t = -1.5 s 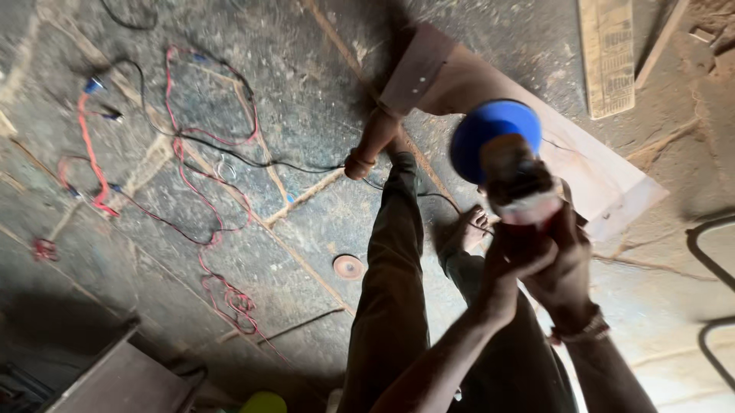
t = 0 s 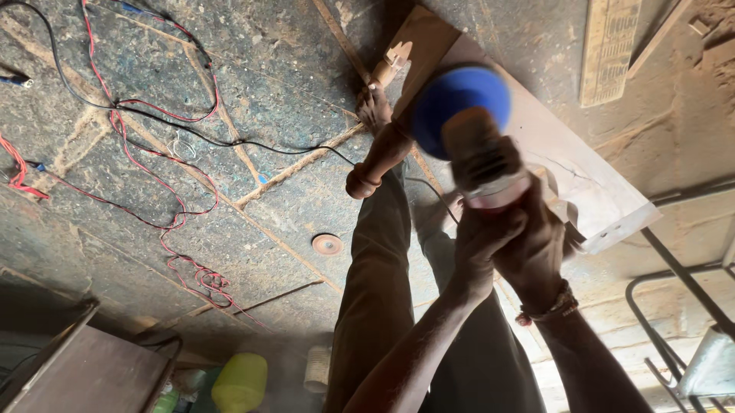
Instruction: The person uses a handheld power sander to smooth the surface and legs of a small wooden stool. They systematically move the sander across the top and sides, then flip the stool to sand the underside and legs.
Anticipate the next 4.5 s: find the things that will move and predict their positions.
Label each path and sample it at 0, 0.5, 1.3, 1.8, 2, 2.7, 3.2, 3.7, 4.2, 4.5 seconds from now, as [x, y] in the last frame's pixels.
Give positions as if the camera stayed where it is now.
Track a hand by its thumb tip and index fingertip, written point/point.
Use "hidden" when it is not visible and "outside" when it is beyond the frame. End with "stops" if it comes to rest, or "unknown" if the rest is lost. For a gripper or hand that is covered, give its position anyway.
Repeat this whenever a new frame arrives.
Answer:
red power sander with blue disc: [479, 155] [496, 150] [595, 255] [554, 211] [603, 224] [552, 220] [459, 144] [559, 221] [487, 158] [561, 173]
left hand: [519, 222]/[512, 182] [526, 221]/[515, 187] [598, 317]/[585, 287] [581, 283]/[566, 253] [603, 285]/[580, 254] [537, 269]/[517, 247] [453, 219]/[444, 189] [548, 271]/[523, 242] [480, 228]/[461, 191] [555, 236]/[532, 204]
right hand: [488, 206]/[520, 178] [486, 206]/[526, 180] [563, 288]/[591, 290] [537, 264]/[564, 247] [572, 263]/[590, 255] [523, 244]/[547, 248] [450, 212]/[481, 189] [527, 247]/[554, 250] [465, 214]/[495, 203] [529, 218]/[560, 211]

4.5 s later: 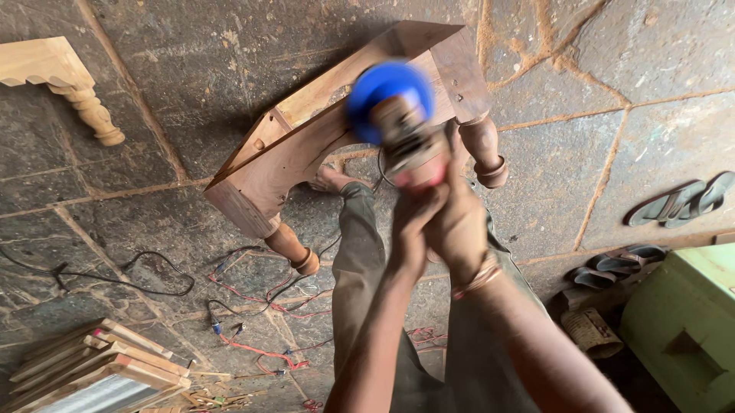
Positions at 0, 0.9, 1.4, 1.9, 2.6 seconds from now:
red power sander with blue disc: [405, 138] [516, 86] [638, 155] [647, 163] [664, 277]
small reddish wooden stool frame with turned legs: [342, 118] [342, 118] [342, 118] [342, 118] [397, 103]
left hand: [438, 195]/[431, 164] [534, 158]/[511, 154] [545, 290]/[548, 267] [530, 269]/[520, 234] [339, 146]/[284, 99]
right hand: [426, 189]/[449, 148] [493, 160]/[530, 136] [606, 185]/[617, 170] [609, 189]/[617, 174] [622, 291]/[602, 279]

